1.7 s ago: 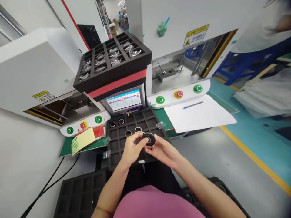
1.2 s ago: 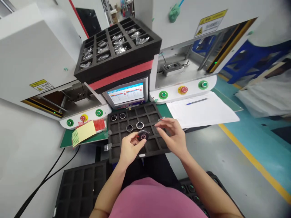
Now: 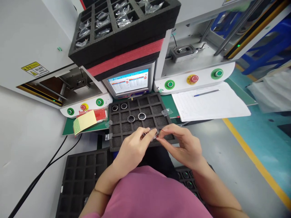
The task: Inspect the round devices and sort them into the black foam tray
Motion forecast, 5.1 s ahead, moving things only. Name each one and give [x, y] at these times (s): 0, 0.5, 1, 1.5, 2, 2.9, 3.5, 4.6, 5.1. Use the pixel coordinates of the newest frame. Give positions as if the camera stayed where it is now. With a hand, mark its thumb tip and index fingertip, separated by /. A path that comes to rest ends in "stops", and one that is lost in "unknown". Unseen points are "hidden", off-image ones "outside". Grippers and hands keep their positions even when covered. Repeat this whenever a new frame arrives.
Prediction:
round black smartwatch body: [152, 134] [154, 134] [156, 135] [139, 124] [144, 124] [146, 126] [148, 126] [103, 79] outside
clear protective film: [166, 112] [166, 112] [166, 112] [166, 112] [154, 125] [149, 127] [148, 126] [104, 80] outside
left hand: [149, 138]/[155, 131] [150, 139]/[155, 133] [153, 136]/[158, 129] [139, 125]/[139, 123] [145, 122]/[145, 123] [140, 130]/[151, 122] [150, 126]/[152, 123] [108, 77]/[110, 76] outside
right hand: [159, 136]/[161, 135] [161, 136]/[157, 132] [163, 135]/[159, 137] [171, 106]/[177, 102] [160, 124]/[168, 109] [151, 131]/[165, 116] [151, 129]/[166, 116] [177, 121]/[193, 117] unknown

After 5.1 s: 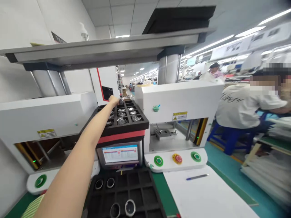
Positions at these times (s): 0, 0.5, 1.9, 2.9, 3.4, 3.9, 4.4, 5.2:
round smartwatch body with dark bezel: [115, 210] [115, 210] [112, 205] outside outside outside outside outside
round smartwatch body with silver bezel: [130, 208] [130, 208] [132, 208] outside outside outside outside outside

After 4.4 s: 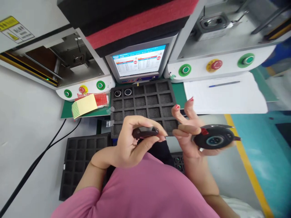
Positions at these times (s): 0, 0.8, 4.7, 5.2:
round smartwatch body with dark bezel: [145, 132] [133, 116] hidden hidden
round smartwatch body with silver bezel: [215, 137] [175, 121] hidden hidden
left hand: [159, 138]/[155, 133] [133, 109]/[141, 105] unknown
right hand: [229, 141]/[185, 100] [191, 129]/[203, 93] [207, 9]/[211, 4] unknown

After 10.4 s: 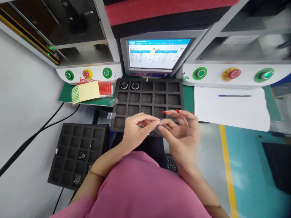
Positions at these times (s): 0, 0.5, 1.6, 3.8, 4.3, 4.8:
clear protective film: [160, 124] [169, 132] [173, 140] [175, 150] [173, 151] [176, 145]
left hand: [160, 121]/[160, 123] [165, 132]/[164, 135] [173, 148]/[173, 149] [175, 151]/[175, 152] [173, 153]/[172, 156] [173, 148]/[171, 152]
right hand: [158, 127]/[177, 114] [167, 134]/[202, 121] [168, 140]/[222, 140] unknown

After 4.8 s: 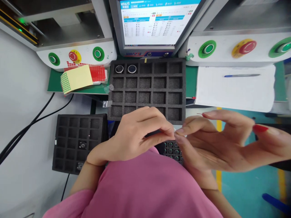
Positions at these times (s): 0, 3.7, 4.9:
round black smartwatch body: [80, 166] [94, 135] [145, 110]
clear protective film: [177, 131] hidden [186, 100]
left hand: [174, 135]/[172, 140] [93, 135]/[97, 132] [147, 104]/[150, 107]
right hand: [172, 137]/[264, 129] [161, 114]/[174, 98] [186, 101]/[198, 96]

